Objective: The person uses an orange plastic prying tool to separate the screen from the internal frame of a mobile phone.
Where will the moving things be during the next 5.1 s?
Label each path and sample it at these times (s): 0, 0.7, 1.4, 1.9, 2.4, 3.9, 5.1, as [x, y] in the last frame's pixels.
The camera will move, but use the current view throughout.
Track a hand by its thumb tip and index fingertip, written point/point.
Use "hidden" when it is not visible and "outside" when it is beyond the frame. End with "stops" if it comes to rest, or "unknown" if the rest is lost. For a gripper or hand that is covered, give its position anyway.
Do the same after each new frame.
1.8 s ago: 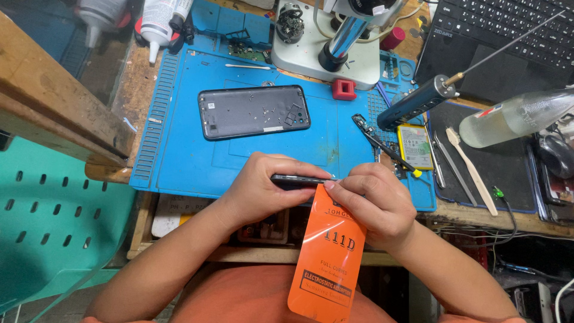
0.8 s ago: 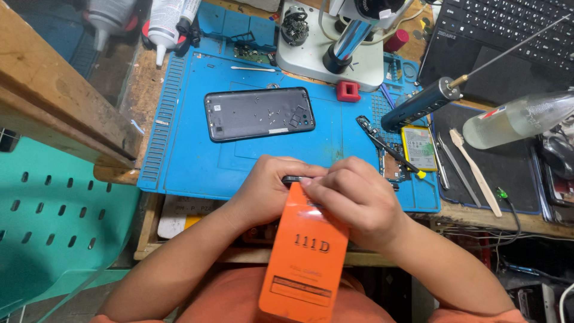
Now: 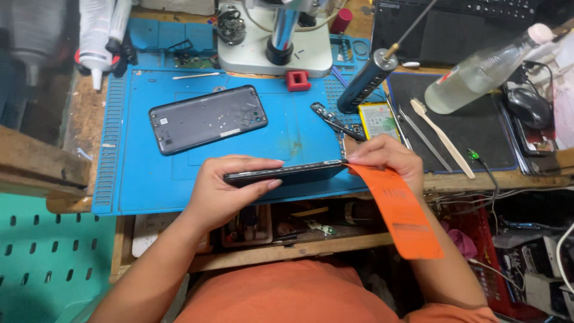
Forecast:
black phone with screen and frame: [285, 172] [308, 175] [279, 133] [294, 148] [326, 161] [332, 162] [323, 146]
orange plastic prying sheet: [401, 208] [374, 175] [327, 170] [355, 195] [444, 234] [454, 214] [406, 195]
left hand: [274, 186]/[278, 166] [287, 160]/[300, 121] [268, 118]/[317, 121] [283, 134]/[328, 112] [331, 194]/[342, 128] [334, 194]/[349, 129] [309, 162]/[343, 122]
right hand: [352, 172]/[353, 160] [364, 128]/[360, 107] [331, 119]/[318, 102] [349, 134]/[336, 116] [380, 177]/[363, 165] [380, 161]/[373, 149] [364, 146]/[357, 120]

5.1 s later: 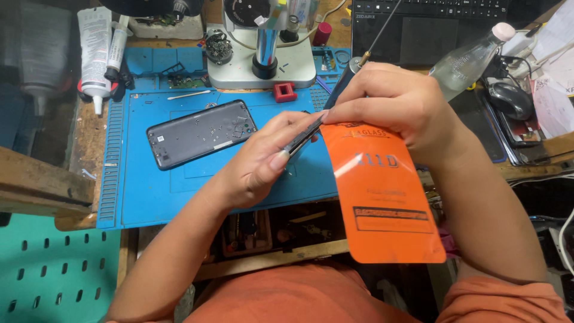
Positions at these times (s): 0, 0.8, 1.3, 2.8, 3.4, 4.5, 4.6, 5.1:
black phone with screen and frame: [298, 144] [293, 150] [289, 152] [285, 152] [286, 153] [285, 157] [286, 157] [291, 158]
orange plastic prying sheet: [384, 187] [391, 165] [415, 150] [408, 148] [399, 153] [401, 153] [399, 158] [405, 165]
left hand: [280, 161]/[320, 118] [274, 164]/[315, 120] [267, 162]/[315, 119] [259, 158]/[309, 118] [259, 157]/[309, 118] [257, 163]/[311, 113] [262, 166]/[312, 116] [256, 176]/[318, 125]
right hand: [339, 141]/[329, 115] [329, 128]/[329, 114] [322, 122]/[326, 118] [316, 128]/[324, 123] [315, 131]/[322, 125] [315, 141]/[320, 131] [314, 140]/[319, 132] [319, 145]/[323, 140]

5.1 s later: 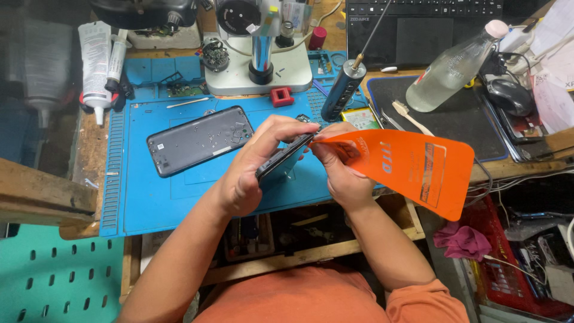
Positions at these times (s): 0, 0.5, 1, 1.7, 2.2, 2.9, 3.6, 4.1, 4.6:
orange plastic prying sheet: [402, 165] [409, 176] [421, 178] [381, 184] [412, 174] [403, 160] [393, 153] [397, 144] [401, 139]
left hand: [247, 180]/[311, 127] [259, 175]/[313, 129] [261, 179]/[314, 128] [263, 168]/[314, 127] [262, 167]/[315, 126] [256, 161]/[314, 129] stops
right hand: [315, 148]/[319, 142] [319, 138]/[325, 135] [322, 136]/[329, 132] [331, 146]/[324, 129] [330, 135]/[327, 128] [317, 142]/[326, 133] [309, 148]/[322, 137] [314, 148]/[322, 133] [318, 144]/[324, 129]

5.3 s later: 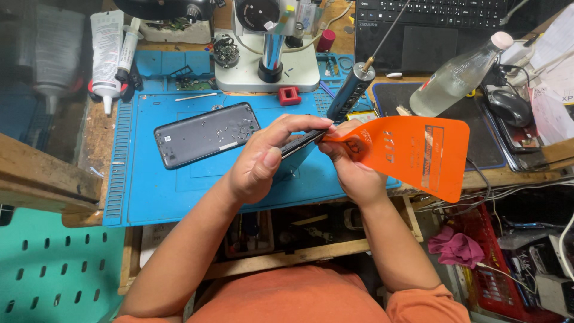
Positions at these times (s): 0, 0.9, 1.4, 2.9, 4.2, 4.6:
orange plastic prying sheet: [402, 150] [398, 155] [396, 157] [386, 169] [391, 163] [398, 147]

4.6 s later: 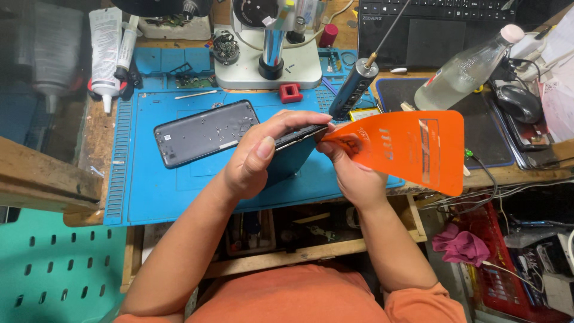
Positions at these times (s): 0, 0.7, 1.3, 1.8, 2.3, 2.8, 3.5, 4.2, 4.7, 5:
black phone with screen and frame: [292, 153] [294, 155] [293, 154] [292, 153] [280, 154] [277, 159] [281, 160] stops
orange plastic prying sheet: [400, 146] [389, 156] [384, 160] [381, 164] [374, 160] [404, 169] [374, 157] [363, 141] [362, 139] [353, 136]
left hand: [269, 146]/[321, 121] [272, 150]/[322, 123] [271, 149]/[321, 124] [269, 149]/[322, 122] [242, 138]/[306, 117] [231, 127]/[300, 116] [242, 137]/[307, 117] [246, 138]/[309, 118] [245, 139]/[310, 117] [245, 141]/[311, 124]
right hand: [325, 146]/[330, 131] [322, 149]/[330, 142] [317, 150]/[328, 145] [317, 153]/[326, 148] [321, 165]/[322, 152] [389, 164]/[420, 127] [378, 147]/[380, 135] [371, 128]/[370, 113] [348, 143]/[351, 129] [349, 140]/[340, 128]

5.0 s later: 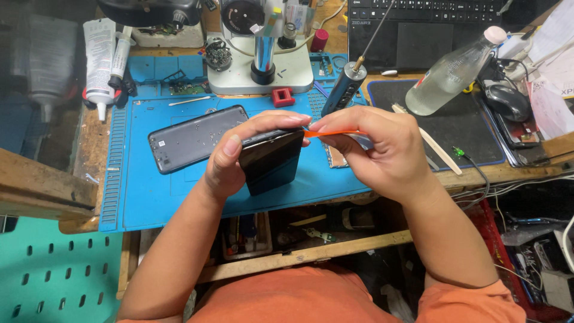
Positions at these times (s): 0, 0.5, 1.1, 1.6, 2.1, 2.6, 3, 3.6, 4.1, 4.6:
black phone with screen and frame: [272, 161] [271, 158] [269, 157] [262, 156] [266, 157] [270, 159] [281, 155] [289, 162] [293, 166] [291, 160]
orange plastic prying sheet: [334, 134] [320, 129] [312, 152] [312, 176] [431, 149] [451, 126] [443, 128] stops
left hand: [229, 142]/[297, 124] [237, 142]/[298, 124] [233, 141]/[294, 124] [225, 136]/[285, 113] [230, 138]/[291, 116] [237, 141]/[294, 117] [259, 168]/[311, 120] [289, 198]/[317, 127] [296, 210]/[315, 130] [289, 193]/[313, 127]
right hand: [335, 138]/[324, 127] [316, 134]/[310, 126] [311, 140]/[308, 135] [298, 160]/[293, 154] [448, 115]/[445, 102] [441, 135]/[461, 105] [354, 157]/[357, 144] [309, 167]/[316, 145] [310, 153]/[318, 141] [310, 152]/[317, 140]

